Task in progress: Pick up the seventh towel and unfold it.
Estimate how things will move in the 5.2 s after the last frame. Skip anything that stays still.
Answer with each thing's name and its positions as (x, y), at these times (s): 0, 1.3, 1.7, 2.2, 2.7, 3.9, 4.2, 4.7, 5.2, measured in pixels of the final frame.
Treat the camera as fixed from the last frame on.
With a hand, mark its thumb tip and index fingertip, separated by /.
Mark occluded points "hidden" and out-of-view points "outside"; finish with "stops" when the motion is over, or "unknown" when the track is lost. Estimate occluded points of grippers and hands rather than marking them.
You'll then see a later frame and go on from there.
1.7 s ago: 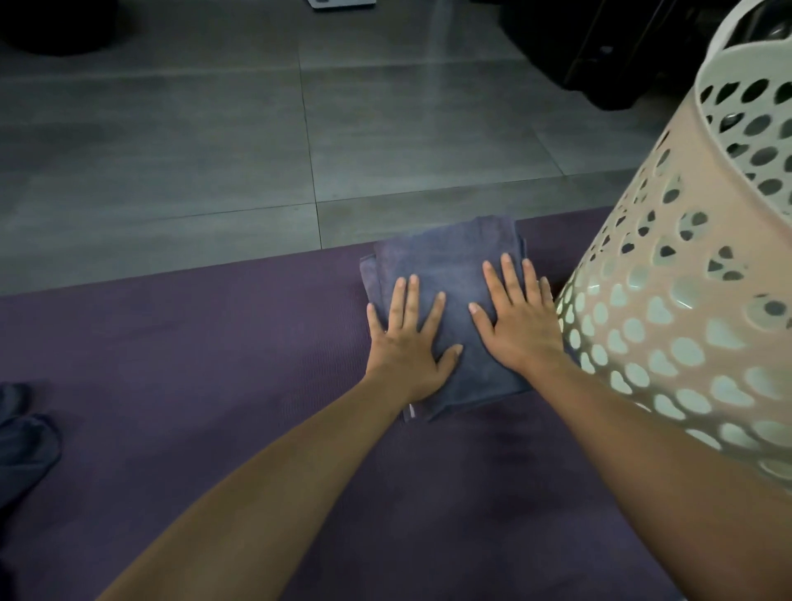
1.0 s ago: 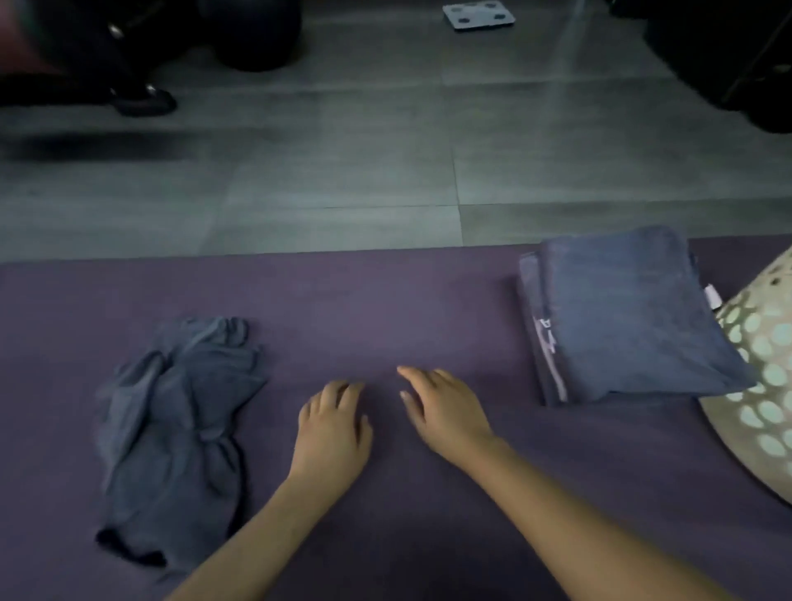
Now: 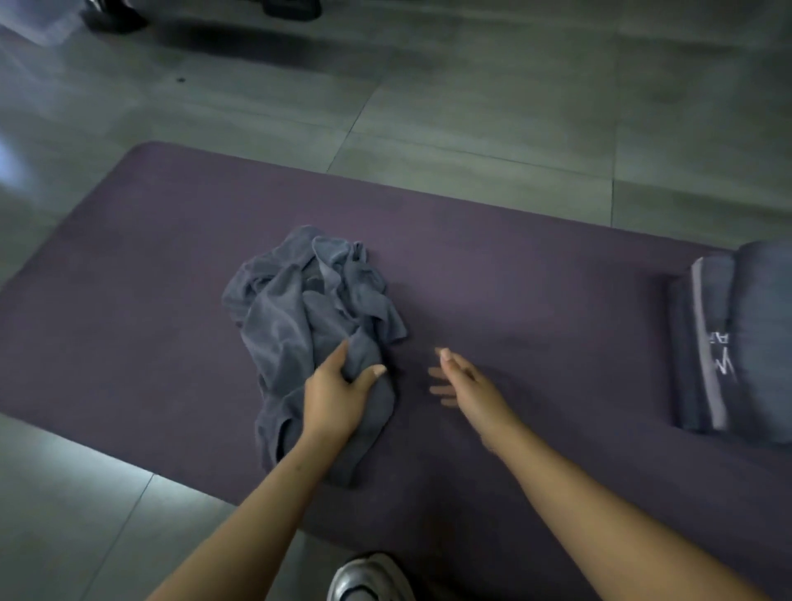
gray towel with CHARS logo: (316, 366) (555, 409) (556, 413) (688, 440) (705, 412) (787, 438) (730, 420) (734, 431) (791, 427)
left hand: (381, 361)/(356, 330) (613, 495)/(579, 516) (582, 427)/(572, 429) (632, 365)/(606, 382) (657, 333)/(620, 365) (683, 350)/(662, 376) (633, 367)/(584, 378) (635, 335)/(631, 371) (664, 377)/(645, 372)
right hand: (442, 351)/(433, 346) (634, 466)/(644, 469) (594, 439)/(604, 445) (723, 332)/(743, 351) (734, 309)/(755, 335) (702, 347)/(654, 332) (745, 302)/(727, 327) (687, 362)/(667, 306) (728, 295)/(740, 325)

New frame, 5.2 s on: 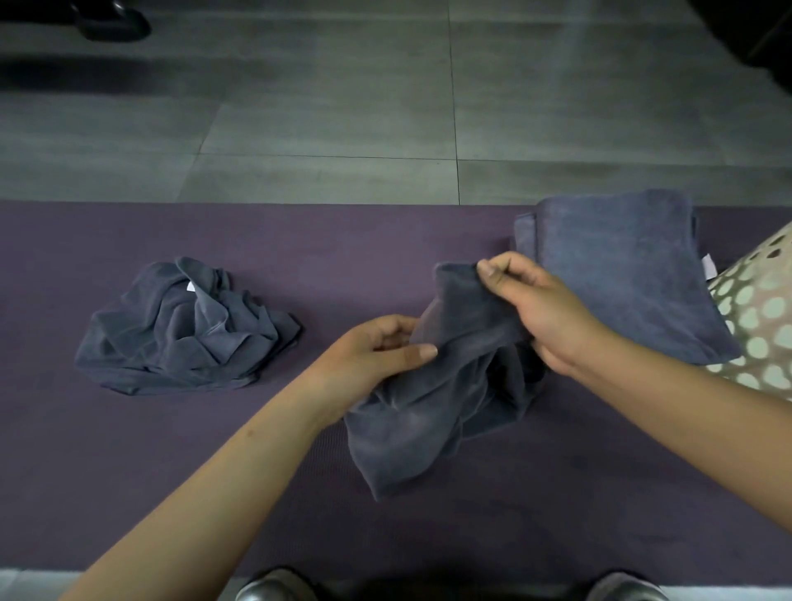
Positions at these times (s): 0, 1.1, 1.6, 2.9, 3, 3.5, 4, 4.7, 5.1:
gray towel with CHARS logo: (443, 378) (432, 351) (432, 357) (399, 305) (397, 341) (393, 400) (406, 424) stops
left hand: (435, 345)/(436, 342) (317, 339)/(318, 352) (296, 412)/(312, 323) (139, 224)/(181, 226) (168, 296)/(196, 323) (269, 461)/(258, 464) (290, 498)/(278, 481) (351, 380)/(332, 362) (388, 333)/(379, 344)
right hand: (470, 263)/(481, 287) (540, 245)/(525, 266) (550, 249)/(545, 265) (536, 200)/(510, 213) (541, 252)/(517, 300) (509, 463)/(511, 443) (514, 509)/(509, 471) (454, 399)/(458, 353) (430, 350)/(441, 359)

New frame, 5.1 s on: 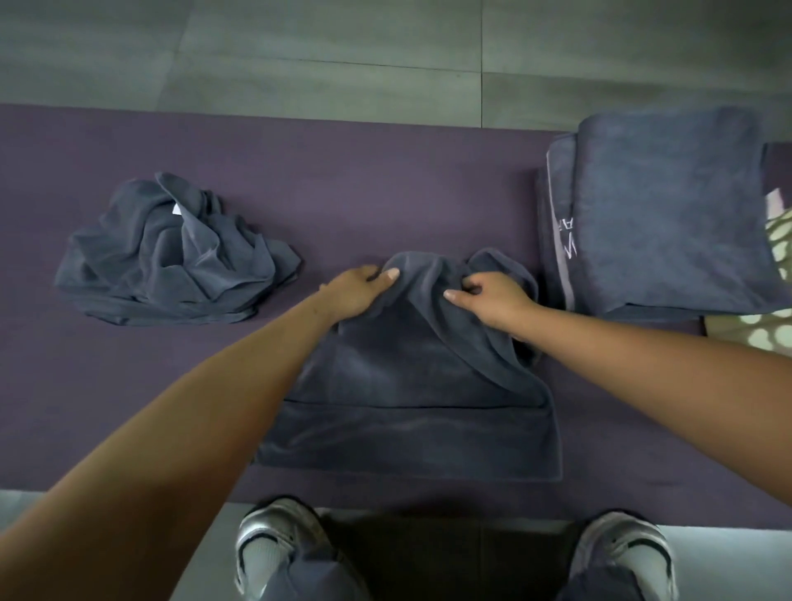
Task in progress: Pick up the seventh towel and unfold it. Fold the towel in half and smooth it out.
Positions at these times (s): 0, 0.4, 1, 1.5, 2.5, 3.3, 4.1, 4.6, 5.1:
gray towel with CHARS logo: (415, 372) (421, 379) (435, 380) (439, 376) (461, 279) (441, 335) (437, 341) (448, 323) (433, 335)
left hand: (399, 269)/(387, 282) (382, 300)/(383, 348) (408, 294)/(414, 319) (425, 269)/(425, 256) (420, 95)/(385, 129) (433, 165)/(439, 185) (449, 175)/(455, 195) (375, 218)/(377, 247) (334, 216)/(339, 241)
right hand: (444, 289)/(455, 300) (466, 331)/(468, 349) (478, 264)/(501, 231) (466, 248)/(475, 255) (589, 30)/(595, 38) (443, 179)/(446, 189) (465, 186)/(441, 136) (539, 113)/(551, 127) (510, 213)/(519, 236)

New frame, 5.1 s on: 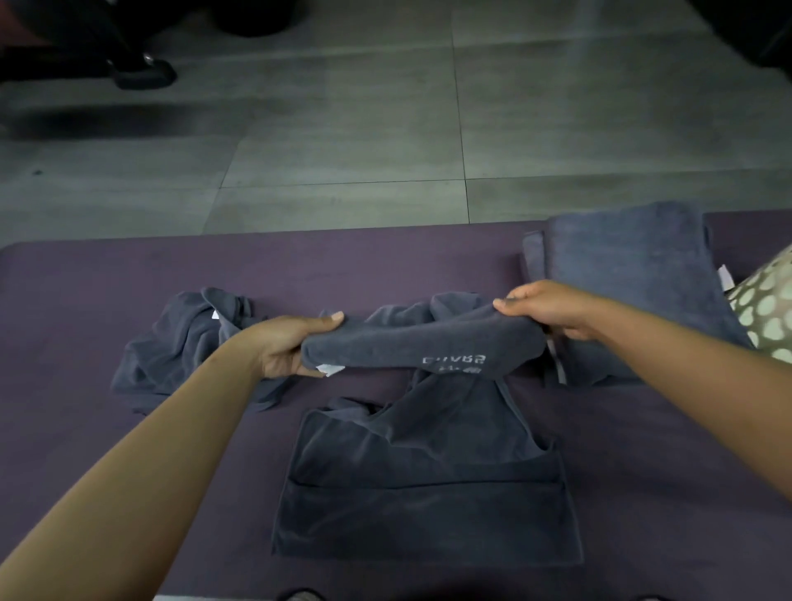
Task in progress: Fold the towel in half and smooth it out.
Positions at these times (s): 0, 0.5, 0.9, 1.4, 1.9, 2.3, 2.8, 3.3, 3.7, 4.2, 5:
gray towel with CHARS logo: (433, 415) (433, 348) (417, 246) (419, 346) (418, 416) (417, 419) (414, 420) (418, 420) (418, 419) (421, 419) (425, 424)
left hand: (343, 317)/(348, 336) (279, 131)/(292, 140) outside (267, 145)/(296, 161) (304, 409)/(282, 444) (313, 487)/(300, 509) (299, 517)/(279, 500) (286, 519)/(284, 506) (310, 519)/(285, 502) (327, 501)/(294, 473) (348, 327)/(342, 344)
right hand: (489, 304)/(499, 323) (487, 145)/(507, 163) outside (486, 152)/(494, 167) (465, 440)/(488, 454) (467, 498)/(475, 505) (456, 490)/(469, 473) (542, 532)/(538, 528) (529, 531)/(521, 485) (499, 534)/(491, 481) (463, 315)/(482, 280)

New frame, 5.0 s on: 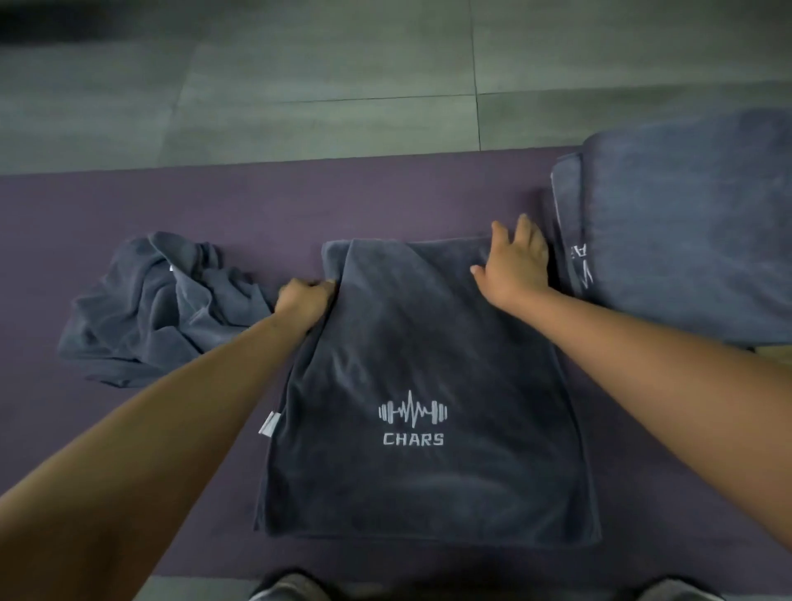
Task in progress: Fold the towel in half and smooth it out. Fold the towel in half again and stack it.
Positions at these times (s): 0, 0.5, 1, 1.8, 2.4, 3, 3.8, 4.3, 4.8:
gray towel with CHARS logo: (427, 390) (428, 392) (425, 391) (422, 388) (412, 361) (410, 349) (413, 361) (409, 362) (404, 369)
left hand: (337, 279)/(330, 298) (340, 243)/(346, 252) (323, 252)/(337, 255) (290, 284)/(298, 306) (237, 185)/(232, 201) (208, 177)/(235, 198) (399, 396)/(390, 339) (297, 459)/(267, 420) (274, 475)/(268, 473)
right hand: (474, 264)/(500, 220) (494, 226)/(518, 241) (503, 246)/(493, 244) (544, 212)/(539, 212) (553, 151)/(560, 144) (571, 142)/(575, 136) (447, 362)/(463, 316) (535, 412)/(567, 384) (564, 452)/(578, 461)

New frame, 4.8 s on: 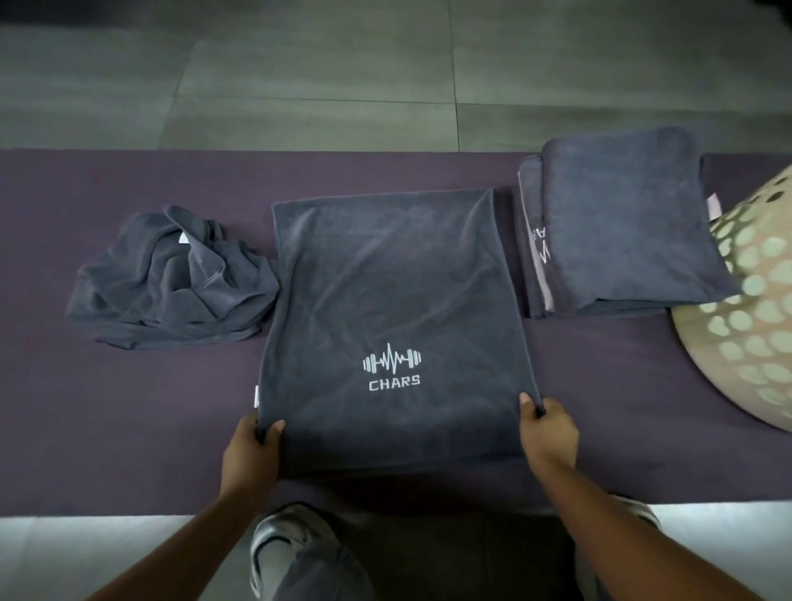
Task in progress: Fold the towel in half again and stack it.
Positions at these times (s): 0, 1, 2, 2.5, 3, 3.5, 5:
gray towel with CHARS logo: (394, 332) (391, 408) (386, 317) (392, 312) (387, 310) (393, 324) (406, 388)
left hand: (278, 424)/(271, 423) (198, 508)/(216, 499) (245, 260)/(252, 256) (280, 252)/(287, 248) (289, 338)/(272, 343) (282, 351)/(280, 357) (279, 309)/(277, 311)
right hand: (525, 398)/(537, 407) (600, 483)/(581, 475) (506, 293)/(500, 277) (465, 278)/(503, 260) (474, 351)/(508, 328) (512, 368)/(523, 378) (531, 327)/(531, 330)

